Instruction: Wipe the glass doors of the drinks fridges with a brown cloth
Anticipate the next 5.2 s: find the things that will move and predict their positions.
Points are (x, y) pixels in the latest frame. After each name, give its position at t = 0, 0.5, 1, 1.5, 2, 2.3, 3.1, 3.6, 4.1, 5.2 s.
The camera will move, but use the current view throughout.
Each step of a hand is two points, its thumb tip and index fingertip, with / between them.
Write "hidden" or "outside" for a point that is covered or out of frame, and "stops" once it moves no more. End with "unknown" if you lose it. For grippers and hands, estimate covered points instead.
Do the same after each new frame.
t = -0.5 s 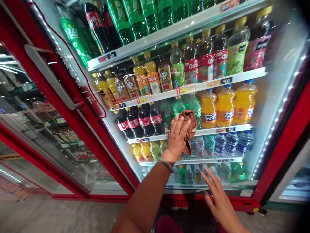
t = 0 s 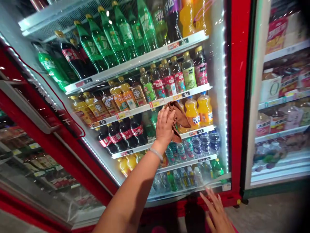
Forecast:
brown cloth: (177, 118) (179, 122) (182, 108) (182, 54) outside outside outside outside outside outside
left hand: (168, 125)/(174, 113) (178, 123)/(184, 116) (178, 108)/(182, 102) (180, 56)/(184, 50) outside outside outside outside outside unknown
right hand: (207, 209)/(199, 193) (183, 116)/(179, 105) (186, 106)/(182, 94) (191, 64)/(185, 44) outside outside outside outside outside outside

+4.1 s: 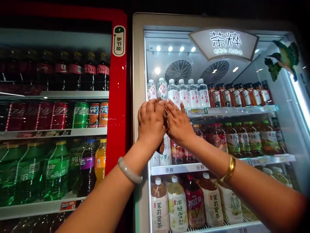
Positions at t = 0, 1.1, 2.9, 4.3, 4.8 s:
brown cloth: (164, 120) (162, 104) (194, 103) (215, 88) (225, 89)
left hand: (161, 115)/(163, 103) (161, 76)/(158, 63) (177, 94)/(174, 80) (203, 92)/(200, 75) (223, 87)/(213, 78)
right hand: (166, 121)/(161, 104) (158, 100)/(158, 81) (189, 95)/(194, 92) (213, 85)/(213, 80) unknown

